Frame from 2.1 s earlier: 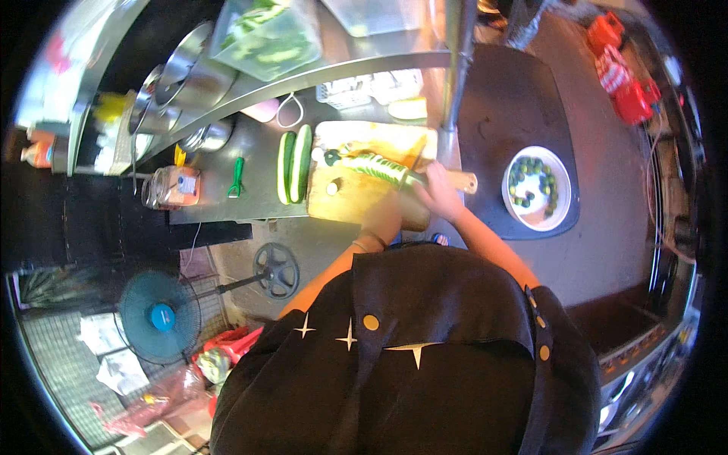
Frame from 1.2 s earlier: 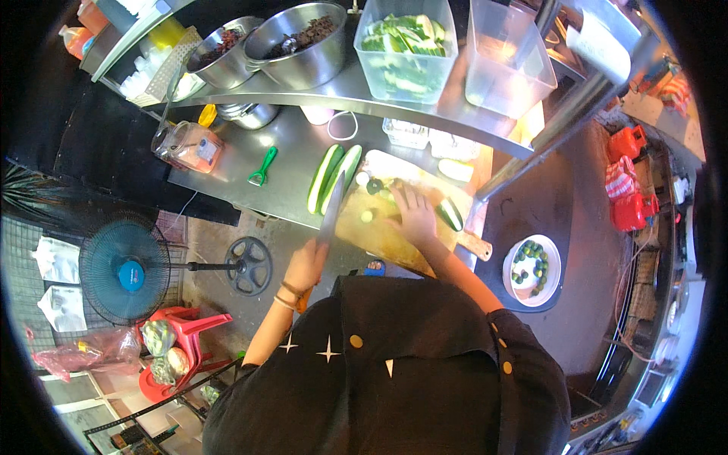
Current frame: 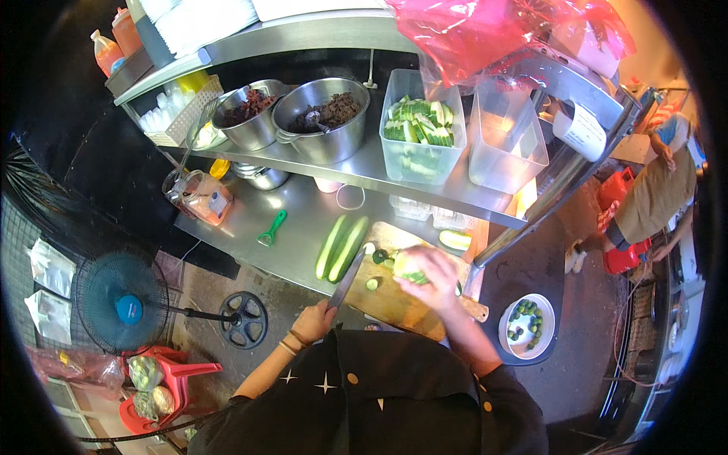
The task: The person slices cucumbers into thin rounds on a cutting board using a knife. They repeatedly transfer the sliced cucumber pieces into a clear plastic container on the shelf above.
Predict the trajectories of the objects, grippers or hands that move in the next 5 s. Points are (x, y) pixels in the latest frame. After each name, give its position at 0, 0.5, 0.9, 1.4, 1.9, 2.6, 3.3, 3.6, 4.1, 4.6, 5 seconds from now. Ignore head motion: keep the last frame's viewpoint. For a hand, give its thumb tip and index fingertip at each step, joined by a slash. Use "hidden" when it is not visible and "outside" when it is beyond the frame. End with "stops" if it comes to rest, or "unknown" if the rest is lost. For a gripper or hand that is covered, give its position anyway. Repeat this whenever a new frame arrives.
kitchen knife: (345, 282) (344, 292) (329, 292) (331, 282) (331, 286) (334, 290) (345, 288) (351, 291) (370, 298) (400, 286) (400, 285)
bunch of cucumber slices: (409, 270) (414, 75) (408, 94) (408, 94) (408, 94) (408, 94) (408, 94) (408, 94) hidden hidden hidden
short striped cucumber piece: (450, 280) (450, 280) (450, 280) (450, 280) (450, 280) (450, 280) (450, 280) (446, 278) (440, 276) (430, 282) (426, 283)
left hand: (335, 310)/(327, 310) (334, 317)/(327, 319) (322, 316)/(315, 318) (320, 312)/(314, 315) (321, 319)/(315, 320) (324, 320)/(318, 322) (334, 319)/(327, 319) (338, 319)/(332, 319) (356, 326)/(348, 326) (386, 312)/(378, 311) (387, 310)/(378, 309)
right hand: (397, 273)/(406, 250) (408, 85)/(396, 65) (405, 81)/(405, 65) (392, 262)/(391, 247) (404, 272)/(405, 260) (406, 264)/(400, 251) (473, 140)/(470, 123) (454, 281)/(440, 270) (443, 285)/(443, 269) (432, 296)/(441, 279) (430, 297)/(436, 282)

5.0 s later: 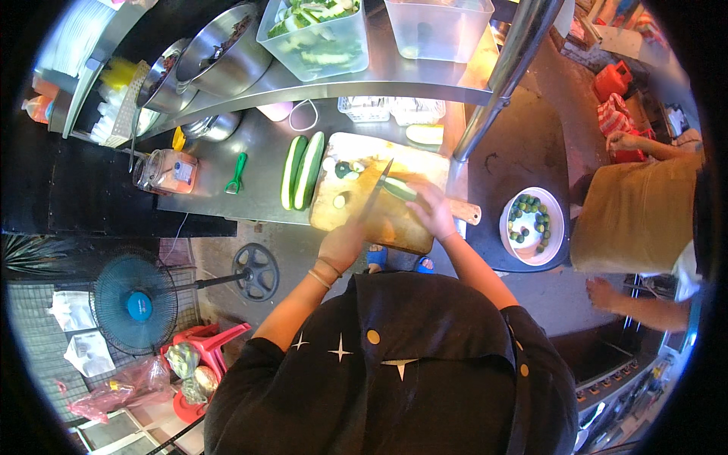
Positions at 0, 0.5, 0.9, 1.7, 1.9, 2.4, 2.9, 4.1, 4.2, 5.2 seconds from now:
kitchen knife: (373, 197) (382, 184) (378, 189) (382, 185) (380, 188) (384, 187) (380, 194) (385, 194) stops
left hand: (364, 228)/(355, 228) (378, 212)/(368, 212) (367, 220)/(357, 221) (373, 218)/(363, 218) (368, 220)/(359, 221) (379, 219)/(369, 219) (374, 225)/(363, 226) (375, 224)/(365, 225) (378, 222)/(368, 223) (384, 219)/(374, 219)

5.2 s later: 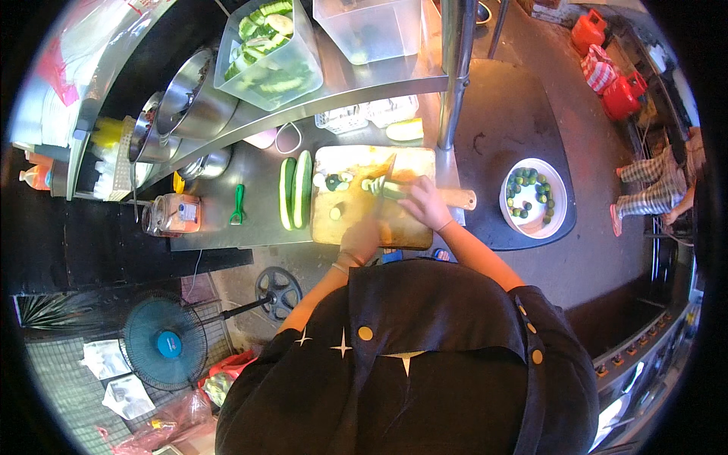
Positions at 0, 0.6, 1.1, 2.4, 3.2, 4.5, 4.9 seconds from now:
kitchen knife: (379, 196) (381, 193) (382, 193) (388, 187) (391, 185) stops

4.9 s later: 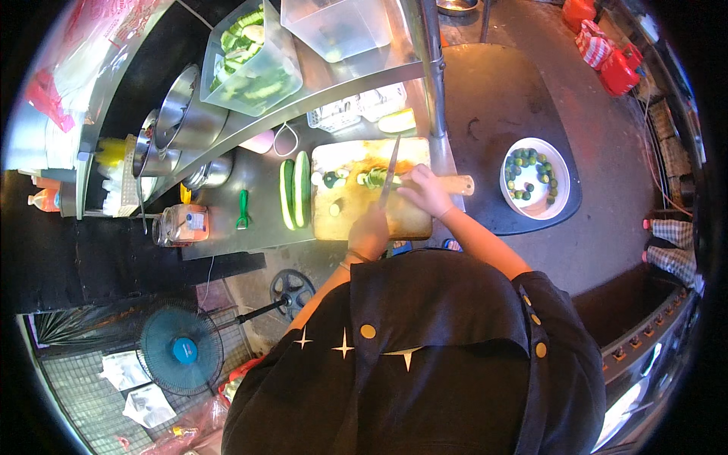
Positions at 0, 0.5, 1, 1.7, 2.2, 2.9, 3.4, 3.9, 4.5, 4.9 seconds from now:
kitchen knife: (389, 176) (393, 180) (391, 180) (393, 177) (395, 179) (397, 171) (400, 172) (395, 177) (324, 212) (331, 212)
short striped cucumber piece: (380, 179) (380, 180) (377, 180) (378, 178) (377, 180) (377, 180) (377, 180) (376, 178) (372, 175) (350, 162)
left hand: (385, 210)/(377, 213) (392, 211)/(384, 213) (386, 215)/(377, 219) (389, 210)/(381, 213) (390, 211)/(383, 213) (395, 202)/(387, 204) (399, 204)/(391, 205) (391, 207)/(385, 211) (330, 242)/(328, 248) (333, 239)/(331, 245)
right hand: (400, 190)/(404, 180) (400, 192)/(404, 181) (399, 192)/(404, 182) (400, 191)/(404, 180) (400, 191)/(404, 182) (400, 190)/(403, 180) (398, 195)/(405, 185) (399, 190)/(406, 169) (372, 187)/(369, 168) (340, 171)/(335, 150)

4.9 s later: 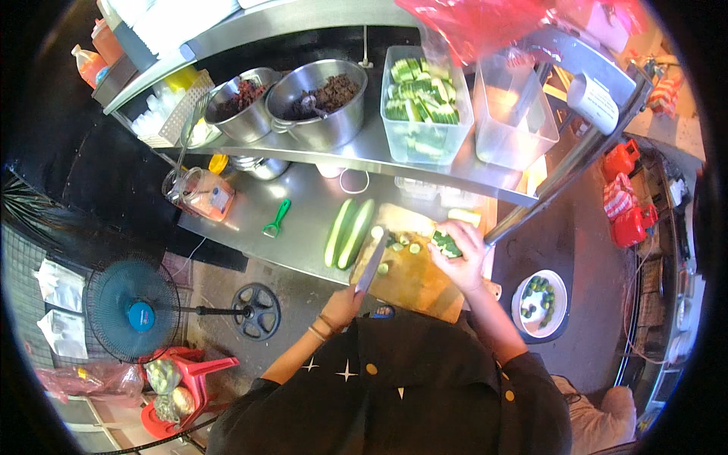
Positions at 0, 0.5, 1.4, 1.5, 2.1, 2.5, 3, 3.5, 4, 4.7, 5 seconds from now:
kitchen knife: (371, 266) (377, 272) (306, 284) (303, 289) (310, 278) (413, 279) (395, 255) (403, 260) (405, 268) (409, 264) (411, 263)
short striped cucumber piece: (447, 243) (407, 78) stops
whole striped cucumber: (338, 232) (338, 232) (337, 244) (336, 243) (325, 222) (486, 272) (461, 281) (438, 275) stops
left hand: (363, 292)/(355, 295) (368, 301)/(363, 298) (309, 312)/(307, 320) (307, 315)/(304, 325) (312, 307)/(310, 316) (395, 302)/(388, 300) (383, 281)/(374, 282) (390, 290)/(380, 291) (388, 298)/(382, 297) (392, 296)/(387, 295) (405, 289)/(395, 290)
right hand: (432, 245)/(441, 228) (407, 73)/(406, 55) (353, 247)/(330, 240) (353, 246)/(331, 237) (339, 236)/(324, 209) (487, 275)/(486, 258) (453, 274)/(457, 259) (440, 285)/(443, 262) stops

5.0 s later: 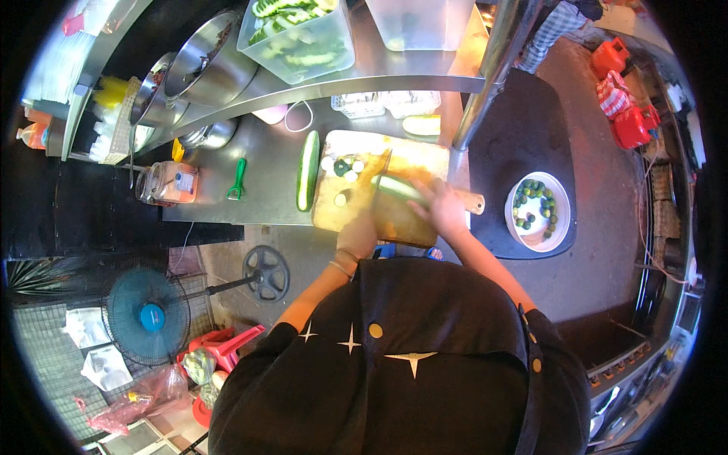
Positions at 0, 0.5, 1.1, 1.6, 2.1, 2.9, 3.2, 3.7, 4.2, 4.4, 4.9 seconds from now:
kitchen knife: (377, 187) (379, 187) (383, 185) (384, 187) (385, 183) (389, 182) (389, 182) (390, 185) stops
left hand: (375, 217)/(366, 219) (376, 221)/(367, 223) (381, 217)/(371, 219) (382, 218)/(373, 219) (380, 218)/(370, 220) (386, 214)/(377, 216) (382, 218)/(373, 221) (381, 221)/(371, 225) (385, 220)/(375, 222) stops

